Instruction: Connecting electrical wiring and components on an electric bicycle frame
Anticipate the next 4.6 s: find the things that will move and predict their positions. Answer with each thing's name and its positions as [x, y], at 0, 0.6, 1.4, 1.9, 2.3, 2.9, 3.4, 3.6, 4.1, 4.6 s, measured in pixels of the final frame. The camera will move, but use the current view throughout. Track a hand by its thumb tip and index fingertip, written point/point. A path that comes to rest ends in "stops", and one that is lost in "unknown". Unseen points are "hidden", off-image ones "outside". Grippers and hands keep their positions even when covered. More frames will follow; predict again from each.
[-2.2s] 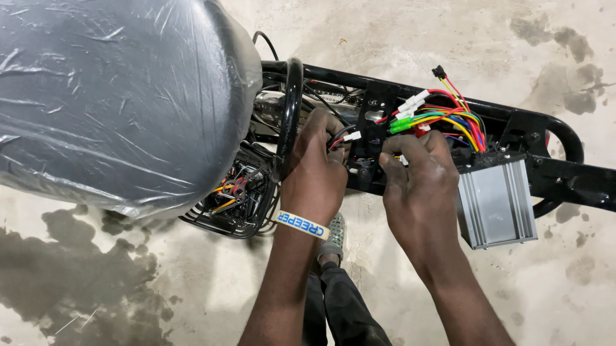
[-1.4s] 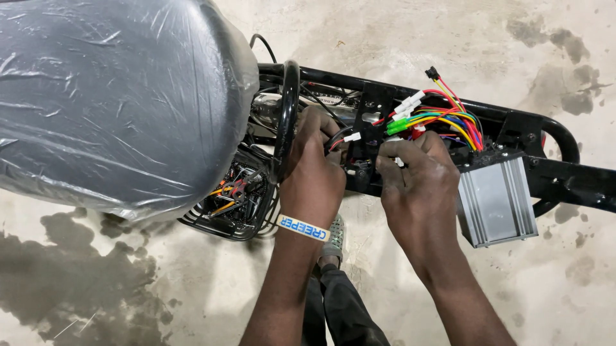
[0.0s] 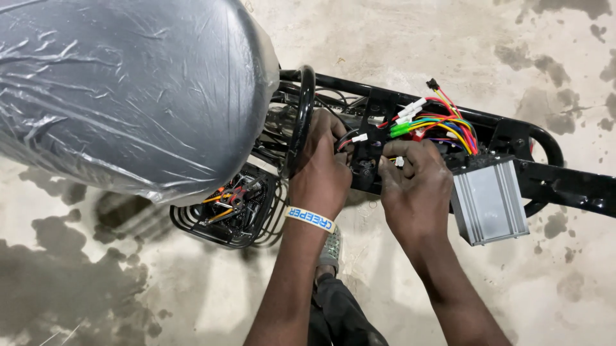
left hand: [344, 148]/[341, 131] [343, 159]/[342, 145] [345, 149]/[339, 136] [341, 139]/[328, 123] [345, 145]/[331, 126] [345, 159]/[334, 133] [340, 162]/[337, 137] [345, 166]/[339, 143] [342, 168]/[337, 144] [346, 161]/[338, 141]

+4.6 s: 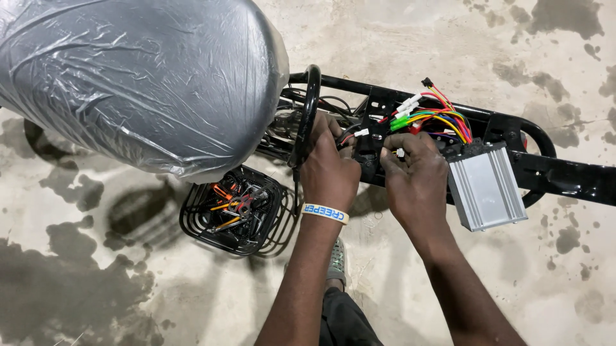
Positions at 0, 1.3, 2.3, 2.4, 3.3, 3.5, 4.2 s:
white connector with red and black wires: [361, 133] [362, 133] [361, 132] [362, 132] [359, 126] [357, 124] [350, 117]
white connector with yellow wire: [399, 153] [401, 153] [396, 155] [395, 157] [401, 144] [404, 138] [408, 147]
left hand: [348, 151]/[341, 134] [351, 149]/[342, 129] [346, 145]/[341, 130] [348, 145]/[342, 131] [346, 133]/[348, 117] [345, 133]/[349, 119] [340, 123]/[346, 118]
right hand: [385, 152]/[383, 146] [386, 153]/[383, 146] [381, 158]/[380, 146] [382, 159]/[379, 142] [396, 150]/[406, 137] [406, 140]/[409, 133] [407, 147]/[410, 141]

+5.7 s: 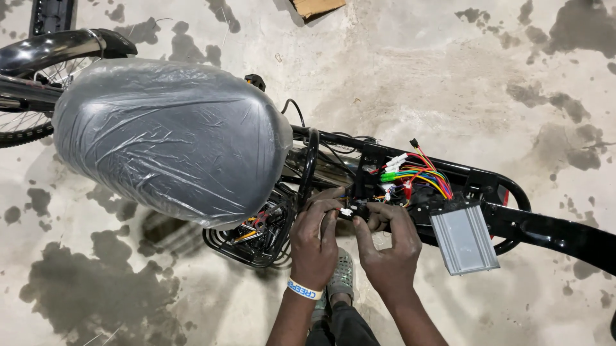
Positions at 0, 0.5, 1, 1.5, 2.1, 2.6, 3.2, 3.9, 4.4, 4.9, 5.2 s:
white connector with red and black wires: [346, 211] [344, 228] [346, 219] [362, 194] [362, 180] [362, 178] [358, 183] stops
left hand: [331, 212]/[342, 208] [332, 225]/[341, 223] [326, 227]/[340, 214] [343, 168]/[333, 148] [339, 164]/[345, 163] [338, 162]/[331, 145] [341, 157]/[338, 150] [332, 173]/[338, 162] [332, 163]/[333, 161] [330, 160]/[330, 173] [329, 171]/[322, 153]
right hand: [361, 216]/[369, 208] [368, 217]/[372, 212] [362, 217]/[364, 218] [383, 187]/[394, 177] [378, 173]/[380, 180] [377, 176]/[380, 182] [375, 180]/[379, 187] [391, 187]/[391, 179] [379, 190]/[389, 177] [394, 201]/[394, 186] [388, 211]/[403, 183]

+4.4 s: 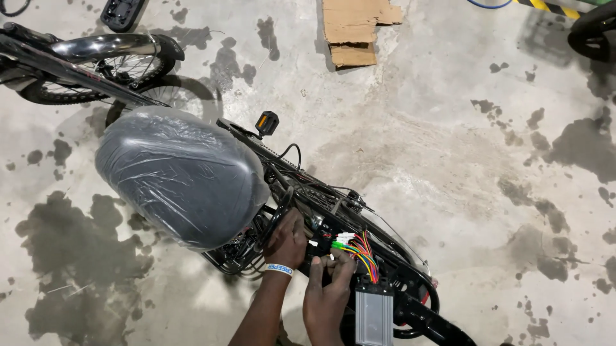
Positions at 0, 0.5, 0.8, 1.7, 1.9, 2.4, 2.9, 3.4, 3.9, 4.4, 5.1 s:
white connector with red and black wires: [313, 243] [315, 244] [316, 239] [307, 259] [303, 249] [303, 245] hidden hidden hidden hidden hidden
left hand: [298, 220]/[302, 217] [296, 218]/[295, 227] [296, 224]/[296, 207] [294, 257]/[296, 258] [290, 249]/[294, 251] [294, 244]/[297, 241] [287, 281]/[295, 261] [286, 299]/[285, 278] [259, 275]/[256, 269] [268, 252]/[266, 239] [277, 250]/[269, 241]
right hand: [318, 261]/[332, 252] [326, 273]/[332, 261] [317, 281]/[337, 262] [307, 306]/[322, 275] [308, 308]/[322, 276] [304, 309]/[323, 277] [303, 311]/[319, 276] [300, 308]/[308, 291] [293, 294]/[298, 281] [295, 268]/[299, 271] [289, 270]/[292, 271]

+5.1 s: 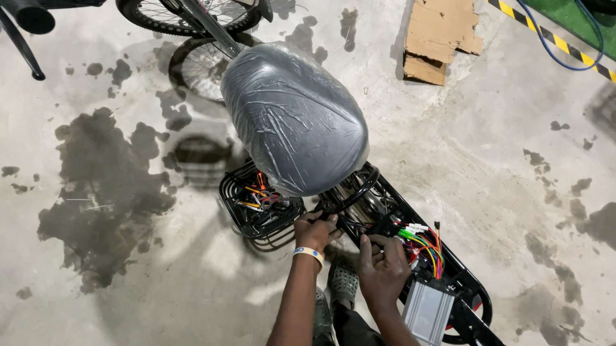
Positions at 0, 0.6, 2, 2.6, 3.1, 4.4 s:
black wire basket of tools: [261, 200] [261, 200] [250, 197] [211, 251] outside outside
left hand: [336, 222]/[328, 211] [293, 225]/[295, 217] [223, 204]/[214, 202] [174, 238]/[171, 234] outside outside
right hand: [367, 238]/[368, 241] [301, 256]/[304, 249] [254, 190]/[282, 183] [245, 258]/[245, 274] outside unknown

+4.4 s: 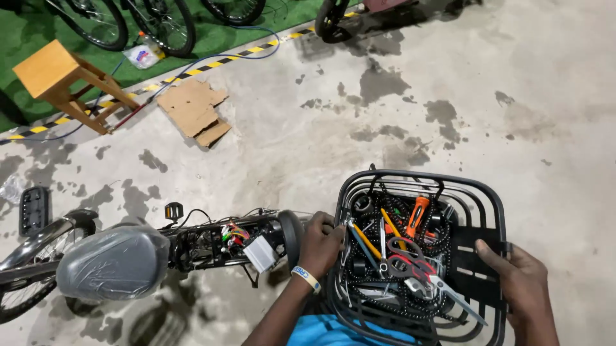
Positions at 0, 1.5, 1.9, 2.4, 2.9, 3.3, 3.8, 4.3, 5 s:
black wire basket of tools: [416, 261] [212, 21] [177, 36] [178, 84] [220, 150] [233, 173] [237, 175] stops
left hand: [343, 227]/[337, 229] [197, 68]/[197, 77] [196, 71]/[199, 84] [215, 88]/[221, 96] [244, 157]/[250, 151] [251, 170]/[259, 171] [246, 172]/[255, 174] [247, 178]/[248, 181] [222, 189]/[223, 192]
right hand: [476, 245]/[474, 242] outside [152, 17]/[155, 20] [144, 84]/[131, 72] [193, 159]/[188, 150] [210, 179]/[208, 177] [222, 179]/[221, 180] [239, 175]/[236, 175] [216, 177]/[218, 178]

